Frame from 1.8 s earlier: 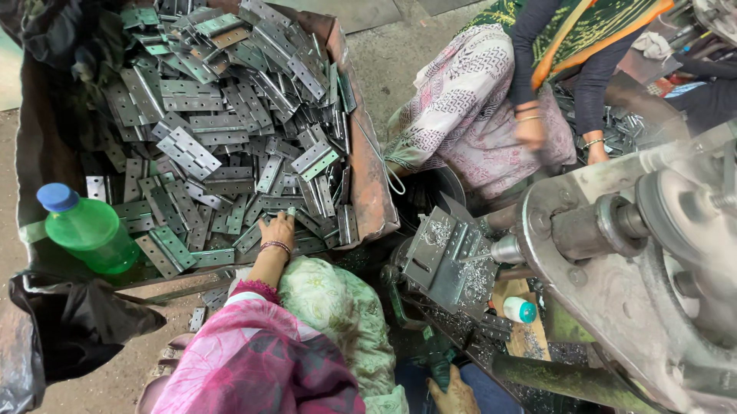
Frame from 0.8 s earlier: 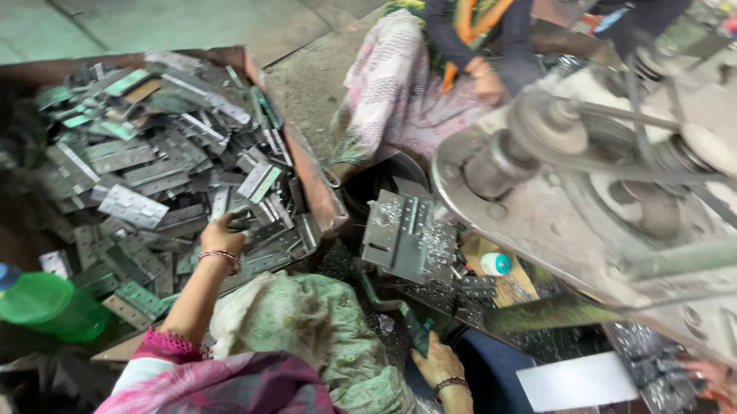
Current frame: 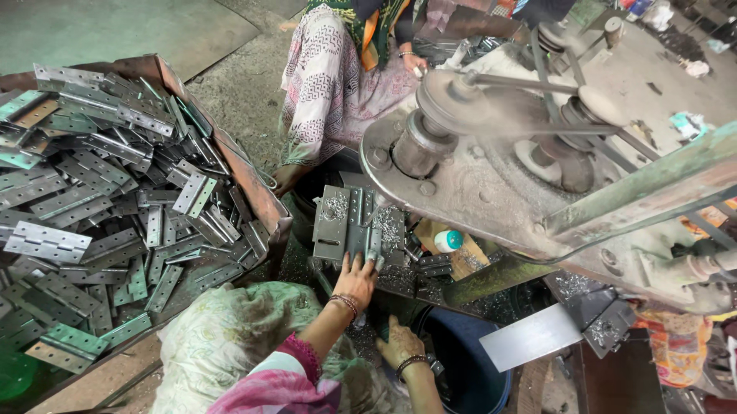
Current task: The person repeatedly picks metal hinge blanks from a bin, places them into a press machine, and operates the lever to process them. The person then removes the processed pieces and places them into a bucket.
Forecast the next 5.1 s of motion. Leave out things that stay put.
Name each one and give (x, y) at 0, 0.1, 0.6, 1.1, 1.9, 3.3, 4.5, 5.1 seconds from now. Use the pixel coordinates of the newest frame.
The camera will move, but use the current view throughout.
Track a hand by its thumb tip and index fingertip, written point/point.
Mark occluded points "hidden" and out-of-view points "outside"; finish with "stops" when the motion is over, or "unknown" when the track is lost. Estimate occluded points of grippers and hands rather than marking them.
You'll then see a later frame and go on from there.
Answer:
press lever with green grip: (380, 323) (378, 323) (362, 333) (348, 342) (348, 333) (358, 322) (361, 317) (370, 318)
steel hinge: (368, 243) (361, 242) (348, 236) (342, 226) (345, 210) (344, 201) (370, 250) (348, 234)
left hand: (371, 277)/(379, 253) (364, 279)/(373, 254) (352, 271)/(353, 254) (345, 259)/(347, 238) (334, 239)/(334, 229) (337, 216)/(340, 202) (343, 248)/(344, 233) (350, 257)/(341, 246)
right hand: (374, 343)/(389, 323) (374, 342)/(389, 326) (361, 350)/(377, 327) (345, 350)/(366, 324) (347, 345)/(367, 321) (353, 342)/(372, 317) (376, 260)/(384, 245) (359, 334)/(375, 304)

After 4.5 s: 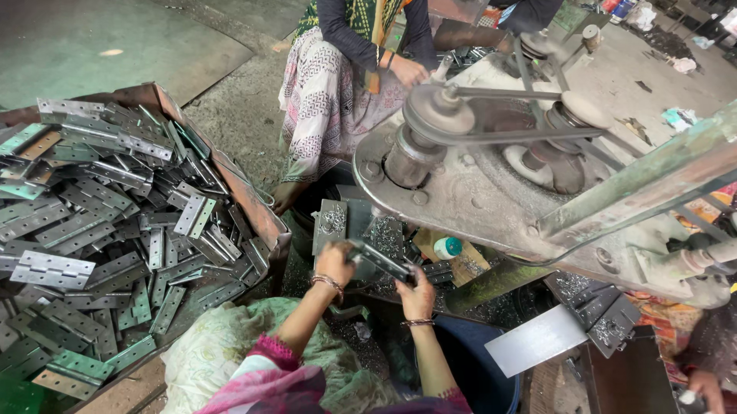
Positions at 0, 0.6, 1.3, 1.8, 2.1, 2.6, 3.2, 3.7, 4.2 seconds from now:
press lever with green grip: (378, 327) (386, 328) (370, 343) (371, 345) (381, 338) (372, 342) (380, 313) stops
steel hinge: (381, 261) (358, 246) (358, 234) (359, 224) (358, 217) (358, 215) (363, 209) stops
left hand: (356, 260)/(356, 245) (363, 268)/(354, 259) (351, 256)/(349, 247) (352, 242)/(350, 235) (352, 235)/(351, 228) (352, 242)/(349, 230) (175, 282)/(160, 272) (168, 267)/(167, 261) (152, 271)/(146, 251)
right hand: (389, 270)/(396, 255) (376, 344)/(390, 314) (368, 357)/(389, 330) (370, 356)/(389, 330) (371, 361)/(388, 335) (371, 357)/(389, 330) (383, 332)/(398, 311) stops

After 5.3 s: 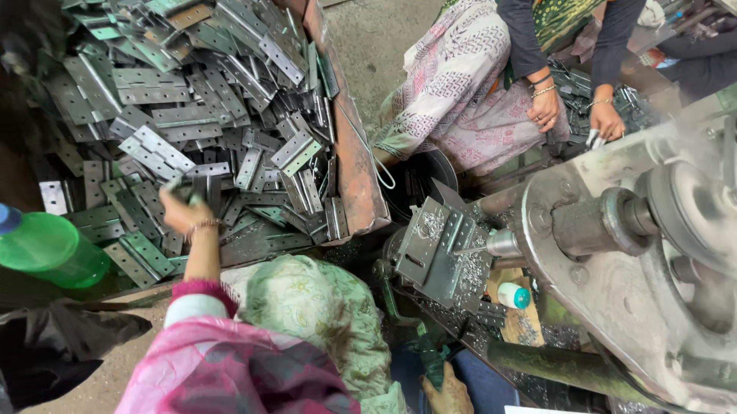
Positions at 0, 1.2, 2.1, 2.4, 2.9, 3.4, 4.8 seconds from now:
press lever with green grip: (430, 356) (435, 383) (415, 401) (416, 402) (422, 396) (423, 390) (430, 395)
steel hinge: (184, 193) (427, 274) (440, 271) (447, 256) (446, 251) (449, 245) (449, 344)
left hand: (194, 186)/(178, 171) (426, 296)/(431, 272) (425, 307)/(420, 295) (430, 295)/(428, 280) (436, 279)/(434, 268) (443, 271)/(441, 260) (430, 329)/(439, 316)
right hand: (424, 377)/(444, 359) (421, 401)/(439, 385) (401, 412)/(432, 387) (403, 402)/(438, 382) (408, 410)/(436, 382) (398, 410)/(424, 387) (449, 367)/(476, 349)

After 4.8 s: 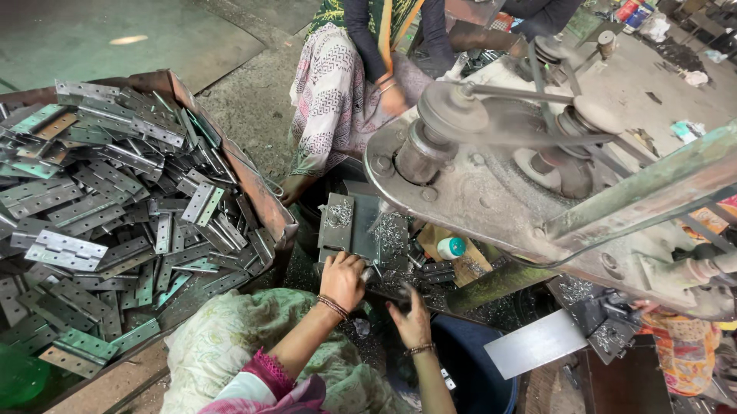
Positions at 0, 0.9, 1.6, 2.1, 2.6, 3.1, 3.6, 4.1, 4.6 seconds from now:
press lever with green grip: (381, 330) (387, 333) (374, 346) (373, 345) (373, 348) (387, 326) (390, 315) (387, 318) (384, 322)
steel hinge: (386, 286) (361, 241) (363, 230) (364, 220) (365, 211) stops
steel hinge: hidden hidden hidden hidden hidden hidden (208, 251) (181, 255) (276, 228)
left hand: (359, 278)/(363, 265) (362, 268)/(357, 259) (358, 253)/(357, 239) (357, 240)/(357, 231) (361, 231)/(361, 219) (298, 233)/(299, 223) (212, 243)/(190, 226) (171, 249)/(147, 239) (280, 234)/(275, 209)
right hand: (387, 302)/(404, 279) (376, 352)/(395, 323) (375, 357)/(396, 332) (375, 357)/(396, 331) (366, 358)/(389, 332) (388, 344)/(402, 320) (392, 336)/(407, 311) (388, 339)/(406, 315) (383, 343)/(398, 326)

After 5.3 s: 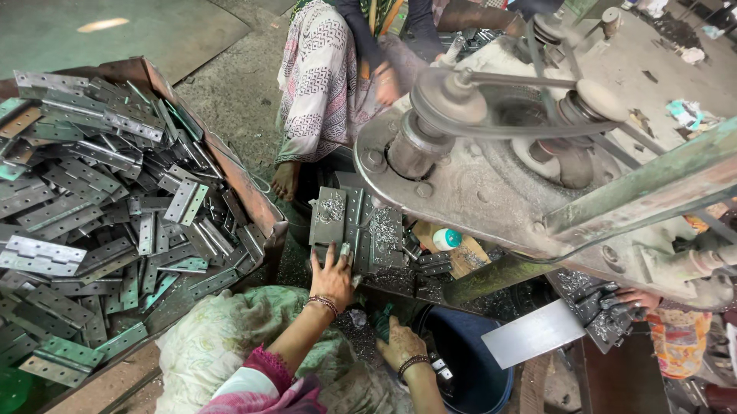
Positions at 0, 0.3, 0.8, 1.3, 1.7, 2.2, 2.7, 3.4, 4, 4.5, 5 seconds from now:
press lever with green grip: (382, 324) (382, 322) (376, 332) (381, 330) (372, 337) (368, 339) (366, 338) (380, 325) (376, 325) (376, 325) (381, 335)
steel hinge: (354, 251) (352, 238) (355, 221) (357, 228) (355, 213) (359, 211) (360, 202) (352, 256) (386, 264) (354, 245) (359, 229)
left hand: (354, 283)/(349, 257) (354, 262)/(348, 256) (354, 259)/(347, 249) (349, 258)/(347, 248) (349, 248)/(347, 241) (352, 232)/(351, 224) (356, 223)/(354, 217) (342, 281)/(340, 273) (360, 261)/(361, 252) (349, 272)/(349, 248) (356, 261)/(353, 250)
right hand: (378, 342)/(393, 324) (377, 341)/(393, 323) (371, 354)/(388, 332) (367, 352)/(383, 326) (368, 352)/(386, 328) (369, 350)/(389, 324) (359, 352)/(382, 325) (375, 344)/(392, 325) (389, 269)/(396, 255) (357, 288)/(360, 262) (378, 355)/(392, 321)

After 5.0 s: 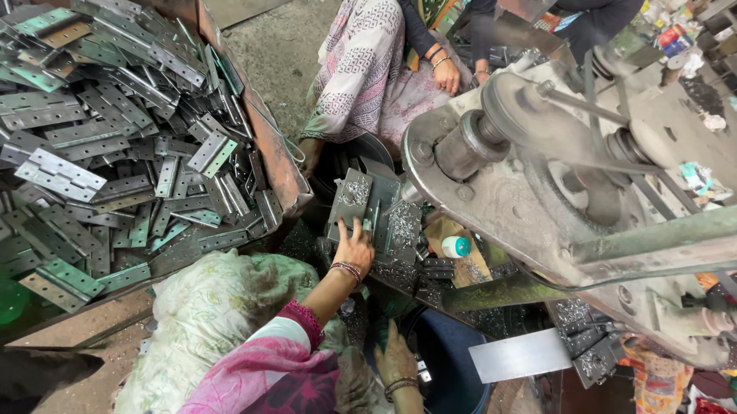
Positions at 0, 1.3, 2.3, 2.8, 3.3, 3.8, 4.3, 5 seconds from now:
press lever with green grip: (380, 330) (381, 330) (363, 338) (379, 324) (374, 316) stops
steel hinge: (374, 222) (379, 196) (378, 199) (384, 195) stops
steel hinge: hidden hidden hidden hidden (124, 263) (131, 250) (124, 261) (145, 249)
left hand: (369, 253)/(367, 242) (377, 220)/(374, 211) (366, 232)/(370, 215) (210, 216)/(212, 200) (137, 271)/(141, 249) (141, 256)/(161, 224) (134, 275)/(142, 245) (150, 260)/(161, 232)
right hand: (371, 349)/(390, 319) (371, 354)/(388, 324) (361, 363)/(385, 331) (379, 346)/(397, 319) stops

